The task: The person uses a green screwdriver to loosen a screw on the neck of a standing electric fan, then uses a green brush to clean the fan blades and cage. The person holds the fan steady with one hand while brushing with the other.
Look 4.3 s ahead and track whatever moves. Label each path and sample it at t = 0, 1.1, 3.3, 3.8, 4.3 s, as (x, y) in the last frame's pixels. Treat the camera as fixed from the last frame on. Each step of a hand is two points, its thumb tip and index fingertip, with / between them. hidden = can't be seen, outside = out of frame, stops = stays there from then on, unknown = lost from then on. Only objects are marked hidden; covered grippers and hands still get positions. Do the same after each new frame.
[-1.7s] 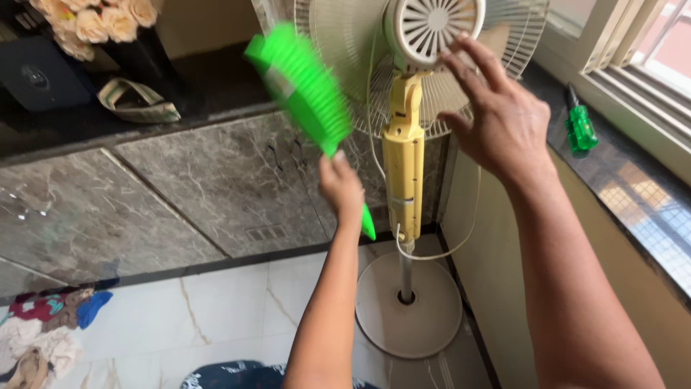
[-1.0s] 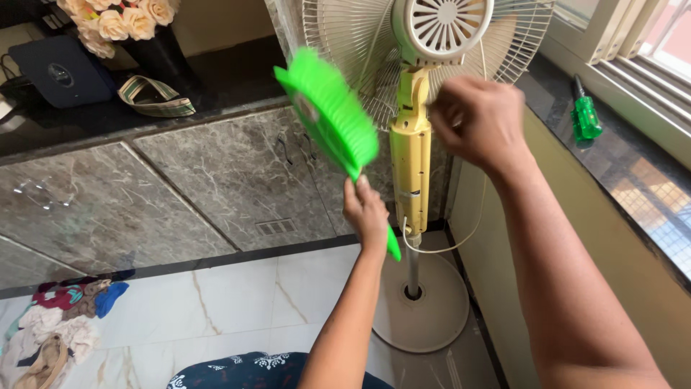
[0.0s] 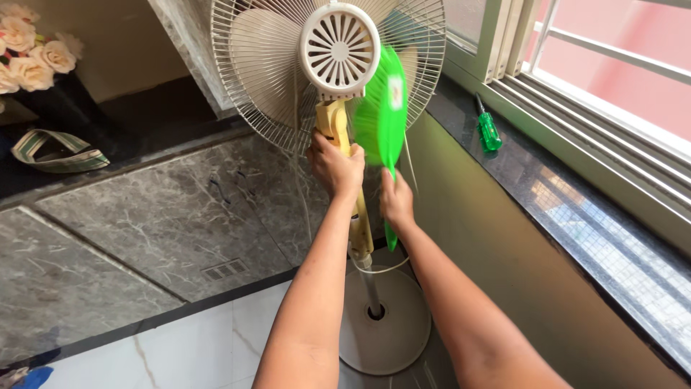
green hand brush: (387, 124) (401, 30) hidden outside (384, 89)
right hand: (391, 168)/(389, 170) (409, 67)/(411, 48) unknown

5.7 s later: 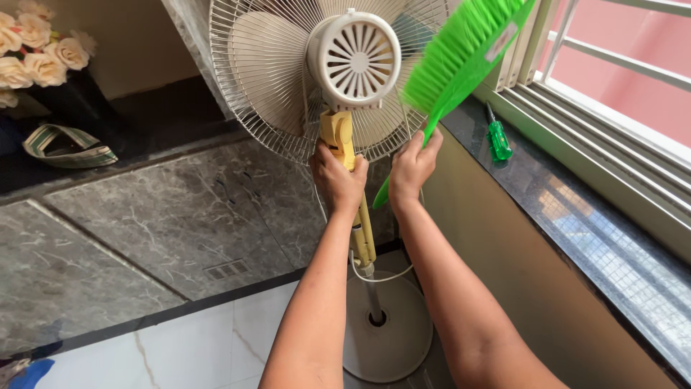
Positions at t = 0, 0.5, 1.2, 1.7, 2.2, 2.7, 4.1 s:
green hand brush: (459, 73) (393, 90) (455, 75) (408, 31) (491, 43) (467, 48) (428, 52)
white and yellow standing fan: (340, 135) (325, 139) (335, 134) stops
left hand: (359, 157)/(323, 137) (347, 160)/(308, 140) (354, 159)/(317, 136) stops
right hand: (415, 132)/(421, 122) (395, 145)/(406, 128) (429, 131)/(444, 122) (434, 74)/(440, 50) (507, 72)/(520, 56) (471, 90)/(482, 73) (436, 93)/(444, 76)

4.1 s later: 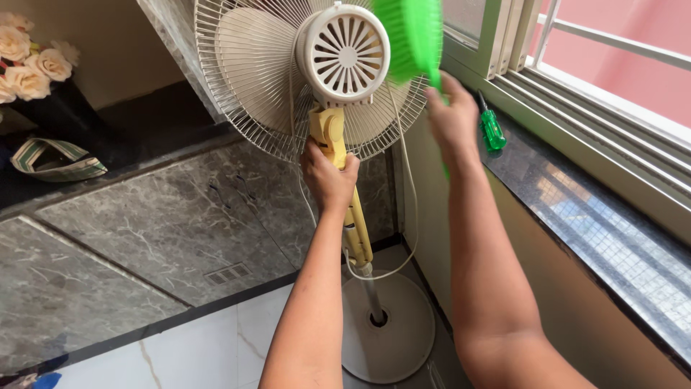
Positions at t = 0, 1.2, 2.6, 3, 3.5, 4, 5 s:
green hand brush: (419, 49) (420, 27) (363, 201) (235, 135) (250, 89) (260, 216) (297, 121)
white and yellow standing fan: (329, 130) (334, 134) (325, 142) (328, 145) (327, 139) (329, 140) (335, 148)
left hand: (350, 157)/(312, 136) (361, 179)/(332, 153) (298, 238)/(323, 219) (171, 181)/(183, 153) (249, 176)/(229, 151) (283, 278)/(269, 264) (315, 203)/(303, 186)
right hand: (429, 90)/(436, 72) (408, 78)/(422, 34) (364, 105)/(353, 60) (360, 119)/(355, 63) (353, 124)/(354, 68) (352, 122)/(350, 67) (354, 112)/(345, 74)

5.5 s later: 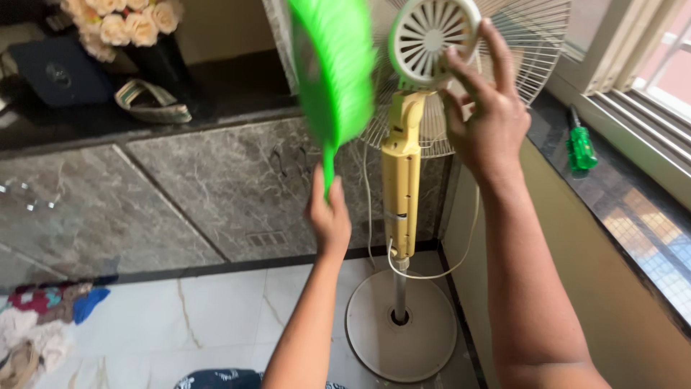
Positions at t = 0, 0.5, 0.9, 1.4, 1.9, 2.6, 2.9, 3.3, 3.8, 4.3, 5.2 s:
green hand brush: (331, 97) (330, 168) (361, 36) (312, 138) (359, 182) (442, 187) (498, 140) (484, 173) (445, 140) (406, 171) outside
white and yellow standing fan: (405, 121) (406, 118) (404, 124) (401, 121) (409, 122) (408, 120) (408, 120) (408, 120) (408, 120) (415, 109) (413, 122)
left hand: (337, 185)/(323, 164) (347, 221)/(333, 207) (349, 114)/(337, 95) (333, 191)/(332, 181) (368, 227)/(360, 217) (418, 253)/(414, 222) (455, 229)/(451, 199) (449, 233)/(445, 206) (423, 217)/(416, 188) (378, 241)/(372, 218) (380, 22)/outside
right hand: (444, 91)/(447, 58) (443, 94)/(444, 59) (446, 92)/(444, 64) (446, 87)/(443, 67) (451, 87)/(445, 69) outside/(655, 49) (690, 34)/(654, 49) (645, 43)/(620, 55) (525, 79)/(530, 81) (468, 80)/(485, 17) (458, 83)/(501, 8)

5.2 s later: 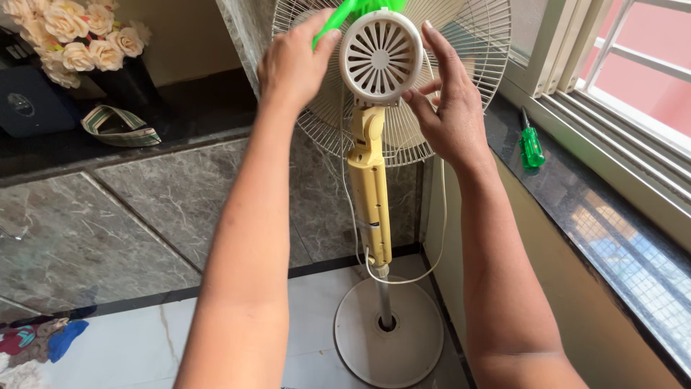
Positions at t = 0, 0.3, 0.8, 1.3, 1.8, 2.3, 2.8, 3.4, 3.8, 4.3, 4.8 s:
green hand brush: (351, 9) (289, 65) (281, 123) (310, 175) (305, 74) (301, 103) (305, 189) (454, 39) (418, 192) (409, 130) (451, 158)
green screwdriver: (530, 144) (530, 144) (530, 144) (530, 144) (530, 144) (530, 144) (530, 144) (530, 144) (530, 144) (530, 144) (524, 160)
left hand: (330, 38)/(325, 13) (287, 119)/(289, 110) (303, 181)/(302, 170) (320, 225)/(309, 216) (311, 135)/(308, 130) (321, 174)/(319, 165) (324, 238)/(317, 227) (426, 117)/(443, 65) (386, 244)/(404, 210) (399, 203)/(394, 171) (439, 232)/(431, 200)
right hand: (405, 94)/(434, 24) (409, 93)/(420, 34) (411, 93)/(418, 40) (413, 97)/(424, 46) (410, 102)/(420, 57) (410, 105)/(421, 63) (407, 118)/(412, 113) (618, 56)/(606, 66) (599, 63)/(588, 74) (534, 98)/(548, 103) (543, 125)/(548, 113)

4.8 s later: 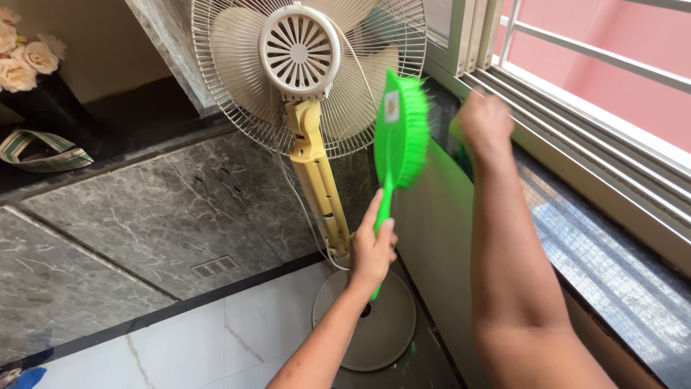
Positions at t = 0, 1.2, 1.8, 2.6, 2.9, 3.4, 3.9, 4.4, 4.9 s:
green hand brush: (396, 151) (489, 143) (501, 151) stops
green screwdriver: (459, 146) (560, 28) (385, 106) (361, 108) (351, 109) (370, 116) (364, 114) (358, 112) (336, 111)
left hand: (391, 224)/(381, 194) (531, 177)/(510, 178) (336, 148)/(288, 128) (324, 145)/(300, 141) stops
right hand: (474, 111)/(477, 99) (574, 52)/(559, 38) (394, 106)/(399, 100) (371, 127)/(371, 130) (366, 107)/(366, 105) (385, 116)/(383, 117) (372, 124)/(378, 127) (366, 119)/(366, 111) (346, 116)/(350, 109)

